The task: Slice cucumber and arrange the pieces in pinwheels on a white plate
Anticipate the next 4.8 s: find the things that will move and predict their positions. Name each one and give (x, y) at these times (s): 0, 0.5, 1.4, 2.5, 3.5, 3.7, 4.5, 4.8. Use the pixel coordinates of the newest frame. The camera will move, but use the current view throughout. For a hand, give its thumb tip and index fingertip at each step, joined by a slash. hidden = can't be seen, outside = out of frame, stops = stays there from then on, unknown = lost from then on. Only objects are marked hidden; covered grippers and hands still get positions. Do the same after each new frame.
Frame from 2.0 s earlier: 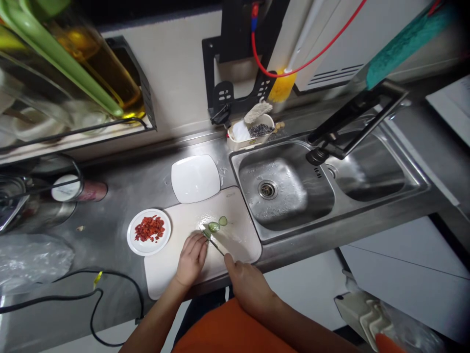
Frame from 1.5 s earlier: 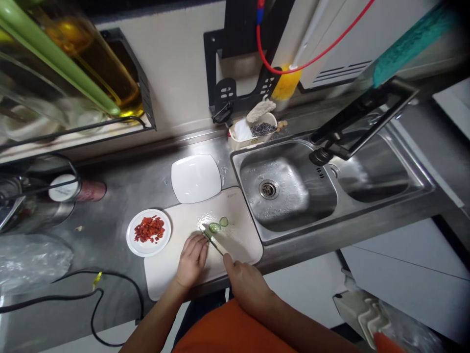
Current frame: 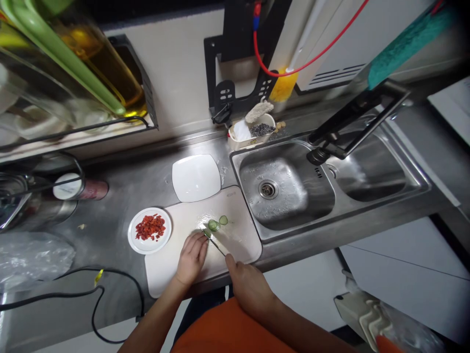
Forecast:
kitchen knife: (217, 246) (216, 244) (207, 231) (214, 240) (219, 229) (224, 228) (227, 246) (219, 245)
long dark green cucumber: (204, 235) (204, 235) (203, 234) (133, 293) (125, 282) stops
left hand: (205, 243)/(210, 238) (205, 242)/(209, 238) (204, 242)/(209, 236) (123, 255)/(107, 245) (214, 251)/(218, 237) (219, 246)/(228, 238) (196, 235)/(198, 233) (192, 238)/(192, 231)
right hand: (241, 271)/(231, 264) (240, 271)/(230, 265) (227, 252)/(219, 250) (239, 256)/(230, 252) (238, 242)/(224, 233) (243, 241)/(228, 233) (246, 260)/(240, 261) (238, 263)/(232, 260)

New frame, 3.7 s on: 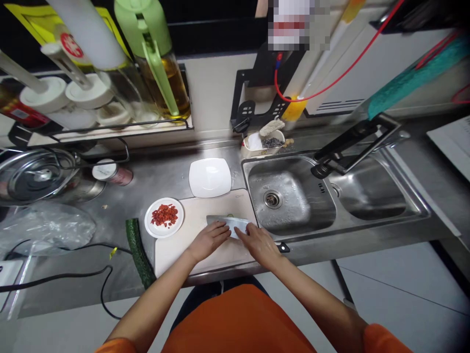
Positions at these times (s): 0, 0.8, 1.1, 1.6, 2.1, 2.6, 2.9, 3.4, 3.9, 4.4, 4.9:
kitchen knife: (231, 225) (233, 240) (225, 240) (219, 242) (217, 242) (217, 241) (218, 241) (226, 243) (226, 242) (230, 241) (232, 239)
cucumber slice: hidden (209, 229) (204, 228) (203, 229) (204, 229) (204, 228) (204, 229) (205, 229) (191, 227) (187, 231) (187, 231)
left hand: (225, 239)/(234, 233) (205, 228)/(206, 227) (201, 230)/(202, 224) (203, 232)/(202, 228) (202, 232)/(201, 227) (202, 232)/(202, 227) (202, 232)/(202, 227) (201, 230)/(201, 232) (191, 232)/(194, 226) (210, 222)/(217, 214) (204, 226)/(209, 224)
right hand: (248, 238)/(235, 229) (249, 254)/(244, 255) (242, 257)/(236, 255) (238, 258)/(229, 250) (233, 259)/(227, 256) (233, 259)/(226, 255) (232, 261)/(224, 254) (249, 269)/(238, 260) (250, 265)/(238, 257) (253, 263)/(241, 256) (254, 262)/(242, 252)

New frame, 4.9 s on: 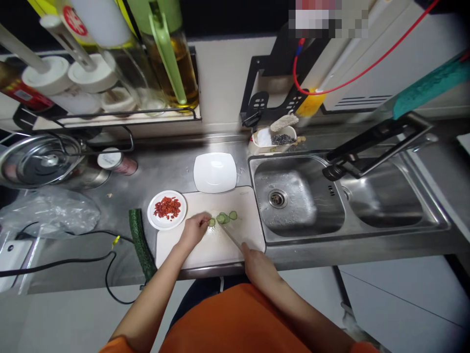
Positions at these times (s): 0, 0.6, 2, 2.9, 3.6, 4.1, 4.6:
kitchen knife: (234, 236) (224, 237) (229, 241) (230, 240) (231, 241) (230, 242) (224, 237)
cucumber slice: (211, 222) (211, 221) (207, 224) (203, 223) (189, 226) stops
cucumber slice: (221, 219) (221, 219) (221, 219) (221, 219) (221, 219) (211, 222) (210, 222)
left hand: (206, 221)/(212, 220) (208, 226)/(210, 221) (202, 226)/(202, 227) (207, 226)/(207, 218) (217, 220)/(217, 220) (206, 222)/(209, 217) (207, 227)/(209, 220)
right hand: (255, 261)/(243, 250) (240, 256)/(233, 251) (251, 269)/(239, 259) (251, 265)/(240, 258) (252, 264)/(242, 257) (253, 267)/(242, 258) (238, 254)/(232, 248)

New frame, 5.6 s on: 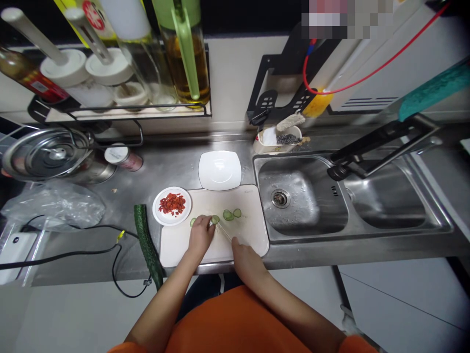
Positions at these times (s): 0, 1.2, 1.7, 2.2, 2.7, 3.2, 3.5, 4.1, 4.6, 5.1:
kitchen knife: (227, 233) (233, 238) (236, 241) (236, 241) (235, 240) (226, 232) (225, 232) (224, 232) (226, 235) (233, 242)
cucumber slice: (215, 219) (195, 222) (195, 223) (195, 223) hidden hidden hidden hidden hidden hidden
cucumber slice: (227, 214) (227, 214) (227, 214) (226, 216) (213, 219) (213, 219) (213, 219) (213, 219) (213, 218) (202, 220)
left hand: (212, 224)/(214, 217) (190, 225)/(190, 225) (224, 216)/(226, 207) (224, 217)/(226, 215) (210, 220)/(211, 216) (211, 223)/(212, 216) (211, 223)/(212, 217) (210, 223)/(212, 217) (210, 223)/(211, 217) (200, 221)/(199, 221)
right hand: (242, 251)/(235, 245) (256, 263)/(245, 253) (258, 264)/(247, 257) (259, 264)/(247, 258) (259, 267)/(247, 256) (240, 254)/(233, 241) (239, 253)/(233, 241) (238, 252)/(231, 243) (244, 258)/(234, 250) (258, 269)/(246, 259)

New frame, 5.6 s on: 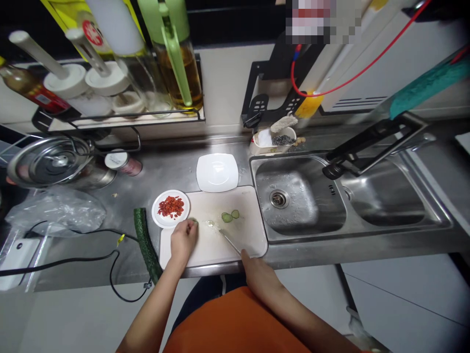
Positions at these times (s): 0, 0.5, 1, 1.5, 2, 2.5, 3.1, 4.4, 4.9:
kitchen knife: (231, 242) (234, 243) (235, 243) (233, 242) (233, 239) (227, 229) (226, 229) (234, 236) (234, 237)
cucumber slice: (225, 217) (227, 217) (228, 219) (220, 221) (214, 218) (214, 217) (214, 217) (216, 219) (203, 219)
left hand: (195, 224)/(195, 223) (226, 219)/(230, 214) (226, 220)/(230, 218) (216, 219)/(219, 220) (211, 217)/(213, 210) (212, 221)/(212, 216) (211, 221)/(212, 216) (213, 217)/(215, 216) (203, 220)/(201, 223)
right hand: (256, 269)/(244, 258) (256, 268)/(244, 258) (256, 266)/(244, 258) (258, 267)/(245, 256) (256, 266)/(244, 256) (243, 247)/(236, 240) (242, 246)/(234, 239) (257, 260)/(246, 252) (258, 261)/(245, 249)

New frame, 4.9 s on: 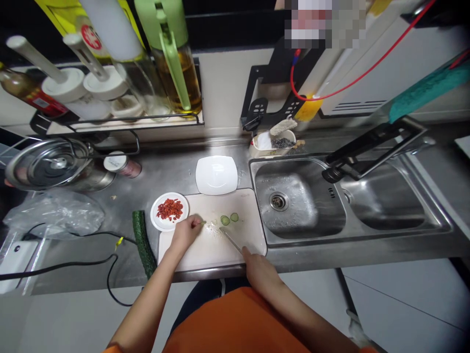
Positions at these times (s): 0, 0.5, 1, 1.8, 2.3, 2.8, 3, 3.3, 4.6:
kitchen knife: (233, 240) (233, 241) (234, 243) (233, 242) (226, 237) (223, 234) (222, 232) (222, 232) (231, 240)
cucumber slice: (202, 222) (193, 227) (191, 227) (191, 227) (191, 227) (191, 227) (191, 227) (191, 227) hidden
cucumber slice: (225, 220) (225, 220) (224, 220) (212, 222) (211, 222) (212, 221) (212, 221) (212, 221) (203, 224)
left hand: (201, 223)/(199, 227) (188, 228)/(189, 222) (223, 222)/(224, 219) (207, 220)/(211, 221) (209, 225)/(211, 220) (209, 225)/(210, 219) (209, 225)/(211, 219) (209, 225)/(211, 219) (204, 225)/(204, 220)
right hand: (256, 265)/(244, 253) (256, 265)/(244, 254) (255, 265)/(244, 256) (257, 267)/(244, 256) (244, 258)/(236, 249) (238, 253)/(231, 244) (238, 252)/(231, 245) (236, 252)/(230, 243) (251, 265)/(241, 255)

